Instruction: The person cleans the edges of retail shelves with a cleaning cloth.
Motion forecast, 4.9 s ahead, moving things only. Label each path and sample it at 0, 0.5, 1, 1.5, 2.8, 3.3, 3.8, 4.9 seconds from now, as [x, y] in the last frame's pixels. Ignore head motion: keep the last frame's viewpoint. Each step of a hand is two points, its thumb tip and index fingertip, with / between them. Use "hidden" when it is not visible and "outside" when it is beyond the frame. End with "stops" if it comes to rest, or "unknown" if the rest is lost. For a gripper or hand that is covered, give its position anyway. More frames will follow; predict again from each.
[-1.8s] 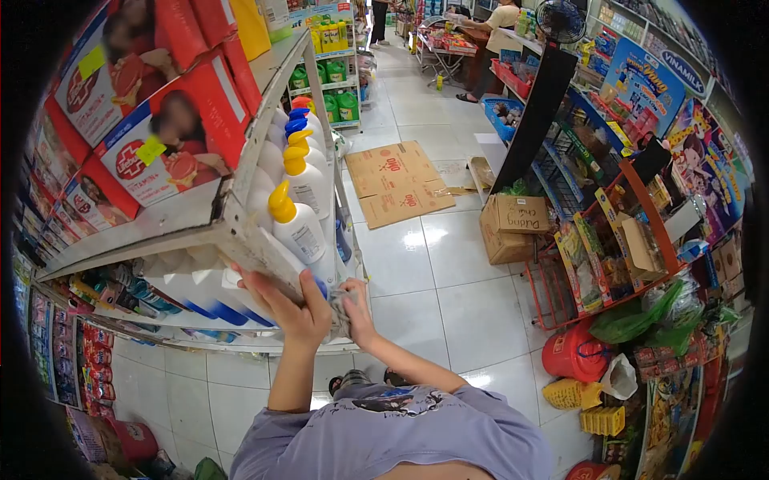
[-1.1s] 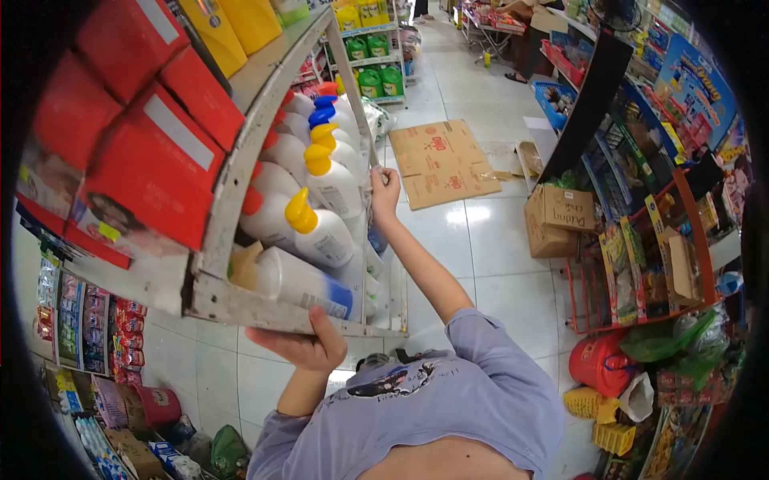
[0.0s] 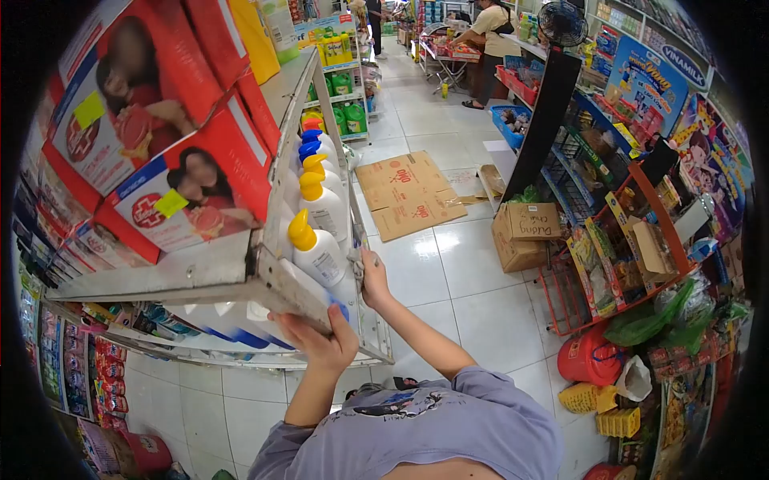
grey cleaning cloth: [357, 264] [374, 309] [360, 260] [367, 290] [357, 242] [358, 244] [356, 243] [361, 232]
right hand: [365, 249]/[358, 256] [363, 302]/[364, 301] [364, 251]/[355, 250] [369, 286]/[356, 285] [354, 226]/[343, 228] [354, 230]/[341, 232] [354, 228]/[339, 228] [361, 217]/[351, 218]

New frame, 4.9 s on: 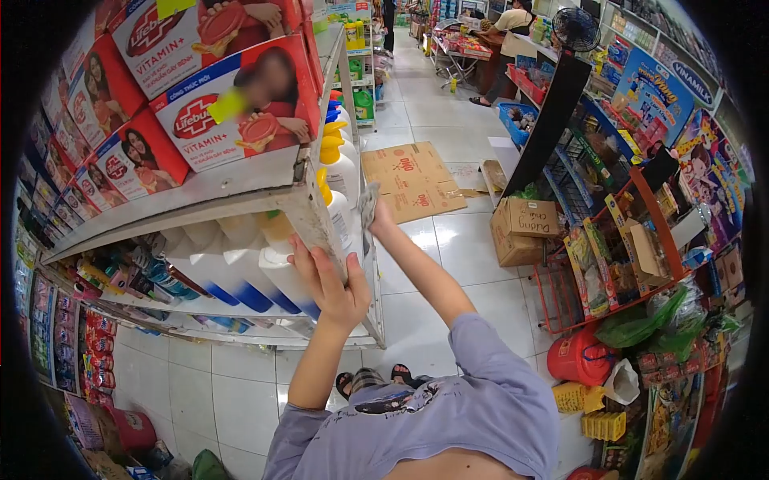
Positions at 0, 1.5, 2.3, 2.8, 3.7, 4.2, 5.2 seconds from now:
grey cleaning cloth: [369, 205] [375, 314] [364, 332] [367, 319] [251, 384] [210, 403] [135, 308]
right hand: [370, 190]/[361, 190] [370, 304]/[370, 307] [357, 328]/[368, 309] [359, 321]/[372, 311] outside [207, 395]/[221, 397] [138, 314]/[131, 307]

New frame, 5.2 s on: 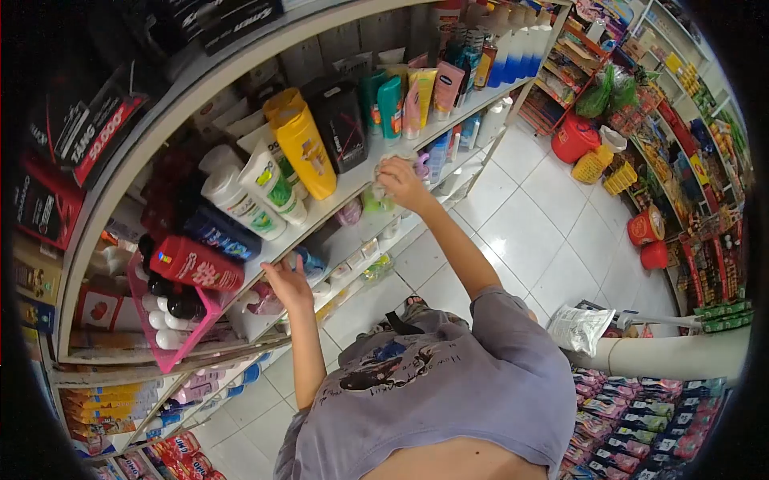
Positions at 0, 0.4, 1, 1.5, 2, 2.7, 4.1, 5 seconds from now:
grey cleaning cloth: [389, 172] [461, 120] [497, 94] [467, 109] [474, 107] [500, 92] [495, 107] [395, 167]
right hand: [387, 186]/[380, 177] [462, 115]/[466, 107] [497, 89]/[501, 86] [463, 92]/[469, 89] [473, 88]/[479, 89] [510, 84]/[516, 94] [498, 98]/[488, 99] [416, 140]/[407, 137]

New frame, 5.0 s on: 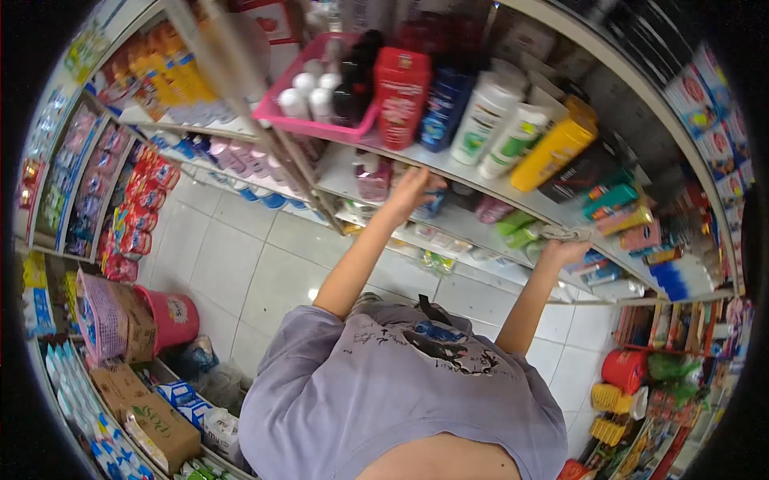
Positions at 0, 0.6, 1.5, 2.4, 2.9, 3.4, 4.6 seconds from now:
grey cleaning cloth: [562, 233] [451, 184] hidden [194, 90] [181, 40] [222, 88] [173, 29]
left hand: [422, 169]/[432, 170] [229, 255]/[243, 255] [251, 138]/[262, 106] [236, 133]/[259, 104] [231, 128]/[257, 107] [206, 107]/[228, 84] [169, 78]/[179, 28]
right hand: [593, 238]/[590, 228] [483, 184]/[486, 172] [450, 180]/[474, 198] [158, 116]/[174, 103] [189, 39]/[171, 35] [227, 88]/[221, 87] [184, 25]/[160, 23]

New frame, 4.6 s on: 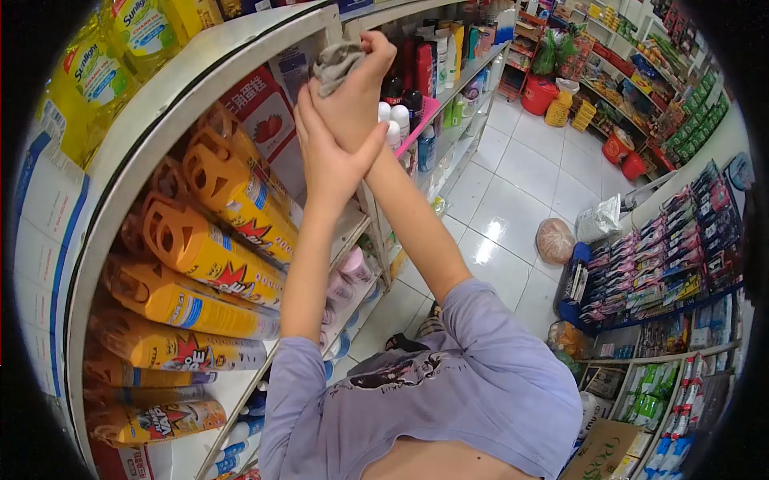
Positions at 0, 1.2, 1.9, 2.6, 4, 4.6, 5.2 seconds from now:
grey cleaning cloth: [338, 65] [353, 167] [365, 202] [339, 85] [355, 171] [436, 223] [531, 181]
left hand: [380, 126]/[306, 85] [386, 203]/[336, 176] [391, 232]/[347, 209] [379, 143]/[309, 105] [386, 212]/[341, 183] [441, 243]/[423, 234] [521, 184]/[519, 173]
right hand: [318, 75]/[365, 36] [340, 170]/[371, 148] [351, 207]/[380, 185] [321, 93]/[373, 55] [342, 180]/[370, 156] [449, 204]/[452, 205] [537, 184]/[539, 181]

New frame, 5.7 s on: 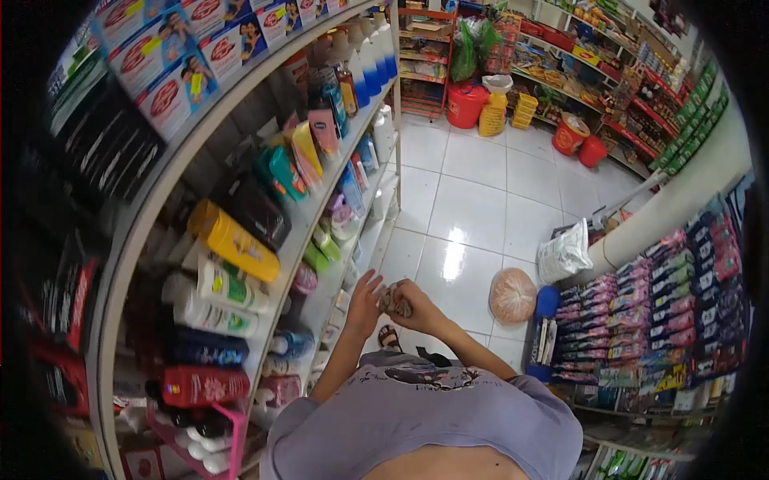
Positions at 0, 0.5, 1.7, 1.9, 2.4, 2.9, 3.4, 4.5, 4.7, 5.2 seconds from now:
grey cleaning cloth: [395, 301] [363, 165] [386, 96] [391, 85] [393, 86] [390, 78] [385, 82] [373, 99] [365, 109] [366, 105]
left hand: [371, 285]/[375, 273] [351, 190]/[345, 180] [332, 182]/[330, 177] unknown
right hand: [392, 317]/[397, 300] [361, 173]/[361, 153] [386, 97]/[385, 91] [391, 88]/[390, 83] [393, 88]/[390, 82] [392, 80]/[391, 73] [388, 87]/[387, 83] [377, 101]/[377, 99] [372, 113]/[372, 113] [370, 111]/[370, 109]

